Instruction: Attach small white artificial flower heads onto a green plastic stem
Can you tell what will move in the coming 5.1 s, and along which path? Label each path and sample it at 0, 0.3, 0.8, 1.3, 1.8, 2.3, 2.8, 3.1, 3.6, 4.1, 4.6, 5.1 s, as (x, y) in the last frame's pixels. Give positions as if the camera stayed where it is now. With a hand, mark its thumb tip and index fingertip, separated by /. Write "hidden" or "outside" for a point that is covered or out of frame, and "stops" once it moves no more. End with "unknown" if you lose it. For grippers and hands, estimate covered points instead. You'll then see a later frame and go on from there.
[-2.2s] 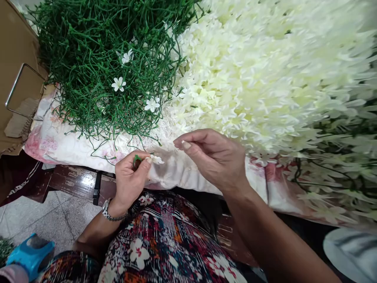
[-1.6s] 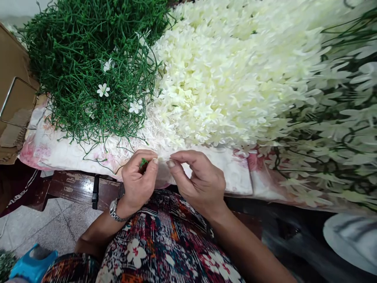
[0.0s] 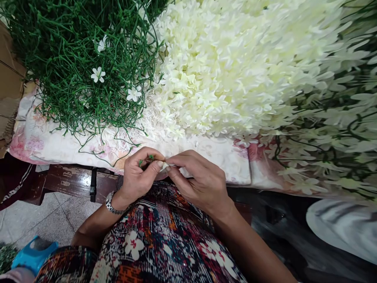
green plastic stem: (147, 160) (154, 167) (160, 179) (162, 179) (167, 180) (167, 179) (164, 181) (164, 182) (165, 182) (156, 173) (160, 177) (166, 179)
small white flower head: (164, 166) (174, 170) (177, 173) (176, 173) (175, 173) (175, 172) (174, 173) (174, 174) (174, 174) (170, 168) (174, 171) (174, 171)
left hand: (163, 163)/(163, 161) (165, 166)/(175, 164) (166, 173)/(180, 167) (164, 173)/(173, 178) (162, 176)/(166, 182) (161, 176)/(170, 179) (162, 175)/(173, 174) (162, 176)/(172, 177) (162, 175)/(166, 182) (162, 170)/(167, 176) (162, 172)/(171, 175) (161, 176)/(168, 180)
right hand: (172, 168)/(166, 164) (181, 170)/(177, 169) (185, 173)/(182, 175) (183, 172)/(182, 177) (182, 172)/(179, 176) (181, 173)/(177, 173) (182, 175)/(179, 175) (181, 175)/(177, 175) (180, 174)/(176, 176) (178, 171)/(178, 169) (179, 172)/(177, 173) (180, 173)/(175, 173)

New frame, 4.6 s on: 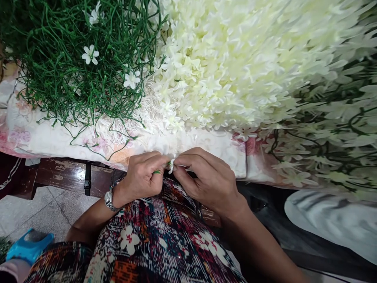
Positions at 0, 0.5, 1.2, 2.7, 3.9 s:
green plastic stem: (157, 171) (163, 173) (147, 163) (144, 161) (166, 164)
small white flower head: (171, 165) (172, 165) (167, 163) (165, 158) (172, 184)
left hand: (160, 166)/(169, 169) (158, 170)/(165, 174) (163, 161)/(166, 171) (159, 158)/(166, 160) (162, 164)/(171, 165)
right hand: (177, 166)/(176, 167) (177, 167)/(173, 167) (179, 167)/(172, 163) (173, 159)/(167, 159) (185, 157)/(182, 156)

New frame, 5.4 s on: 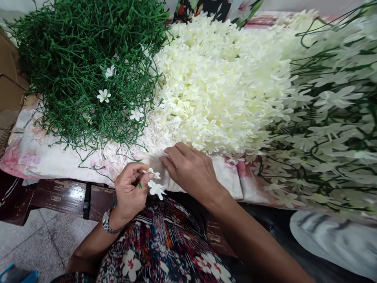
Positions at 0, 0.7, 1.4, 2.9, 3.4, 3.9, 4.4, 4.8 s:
green plastic stem: (141, 184) (143, 186) (153, 199) (138, 179) (142, 184) (147, 186) (164, 185) (173, 187)
small white flower head: (157, 189) (158, 187) (168, 199) (149, 193) (157, 197) (161, 203) (173, 202) (180, 201)
small white flower head: (152, 173) (156, 173) (164, 177) (158, 179) (160, 180) (164, 185) (183, 185) (181, 185)
left hand: (150, 175)/(148, 170) (149, 175)/(150, 168) (157, 184)/(165, 182) (152, 179)/(154, 178) (156, 182)/(157, 180) (162, 186)/(164, 187) (166, 186)/(176, 178) (168, 190)/(184, 179)
right hand: (168, 156)/(170, 158) (171, 179)/(164, 180) (174, 180)/(170, 183) (167, 192)/(162, 182) (168, 187)/(164, 183) (168, 190)/(168, 190) (186, 187)/(188, 187) (188, 190)/(188, 191)

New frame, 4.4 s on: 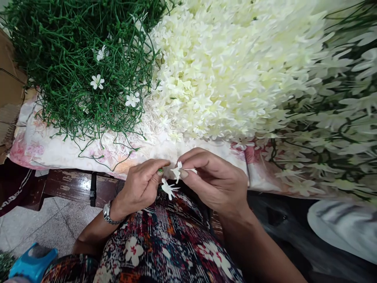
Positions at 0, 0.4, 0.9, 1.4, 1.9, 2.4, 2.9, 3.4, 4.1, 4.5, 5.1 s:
green plastic stem: (160, 172) (169, 174) (172, 173) (174, 171) (171, 187) (169, 186) (169, 167) (170, 167) (169, 164) (169, 164) (165, 184)
small white flower head: (168, 189) (176, 188) (176, 183) (182, 191) (178, 188) (177, 189) (177, 187) (179, 185) (178, 182) (177, 181) (173, 184)
small white flower head: (177, 171) (177, 172) (177, 169) (180, 171) (177, 169) (174, 166) (174, 166) (176, 165) (173, 165) stops
left hand: (162, 173)/(172, 165) (164, 177)/(181, 165) (165, 177)/(174, 170) (169, 171)/(173, 174) (167, 167)/(171, 171) (165, 167)/(170, 169) (166, 166)/(171, 169) (167, 166)/(172, 169) (166, 165)/(170, 169) (164, 164)/(170, 169) (167, 164)/(169, 169)
right hand: (181, 173)/(182, 173) (183, 176)/(182, 176) (182, 174)/(179, 173) (184, 173)/(183, 172) (182, 170)/(179, 168) (178, 169)/(176, 167) (178, 168)/(174, 167) (179, 169)/(174, 166) (177, 166)/(176, 167) (177, 166)/(175, 166) (181, 166)/(177, 160)

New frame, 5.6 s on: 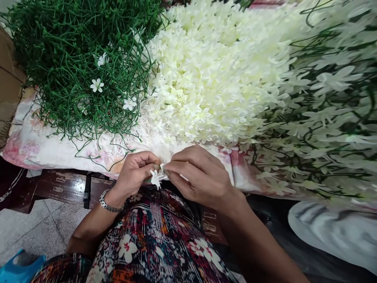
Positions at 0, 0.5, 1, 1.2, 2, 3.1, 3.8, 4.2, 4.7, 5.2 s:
green plastic stem: (159, 184) (159, 185) (159, 186) (160, 189) (161, 169) (154, 165) (150, 163) (151, 167) (157, 168) (154, 167)
small white flower head: (156, 178) (162, 178) (170, 180) (175, 187) (165, 189) (162, 180) (165, 173) (159, 183) (150, 190) (150, 184)
small white flower head: (162, 168) (160, 161) (164, 164) (164, 167) (165, 168) (158, 164) (157, 162) (160, 169) (161, 168) (158, 166)
left hand: (163, 166)/(159, 170) (159, 163)/(158, 168) (161, 167)/(163, 169) (164, 169)/(161, 175) (159, 171)/(163, 177) (152, 165)/(155, 173) (151, 164)/(153, 167) (155, 170)/(156, 170) (159, 171)/(158, 178) (157, 168)/(155, 176)
right hand: (171, 171)/(168, 170) (169, 166)/(163, 166) (176, 167)/(167, 168) (175, 170)/(168, 169) (173, 171)/(169, 171) (165, 167)/(160, 167) (173, 166)/(170, 160) (173, 176)/(167, 165) (169, 173)/(165, 174) (165, 170)/(160, 170)

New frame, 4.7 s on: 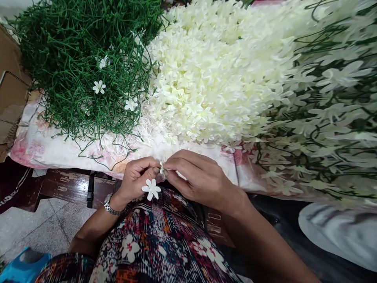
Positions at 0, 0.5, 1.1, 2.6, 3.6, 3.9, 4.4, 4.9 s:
green plastic stem: (158, 167) (155, 166) (154, 161) (164, 163) (158, 161) (155, 155) (158, 146) (160, 165)
small white flower head: (151, 189) (151, 183) hidden (150, 201) (154, 194) (151, 189) (164, 167) (161, 159)
small white flower head: (162, 167) (159, 165) (162, 163) (169, 164) (162, 161) (166, 165) (175, 174) (173, 172)
left hand: (160, 170)/(159, 177) (158, 167)/(157, 175) (158, 165)/(158, 167) (166, 166)/(167, 169) (158, 163)/(160, 172) (155, 154)/(156, 160) (162, 149)/(159, 151) (174, 175)/(167, 174)
right hand: (170, 172)/(166, 173) (166, 169)/(161, 169) (184, 167)/(179, 161) (180, 167)/(173, 165) (170, 163)/(166, 165) (184, 170)/(180, 159) (176, 177)/(171, 167) (176, 175)/(167, 167)

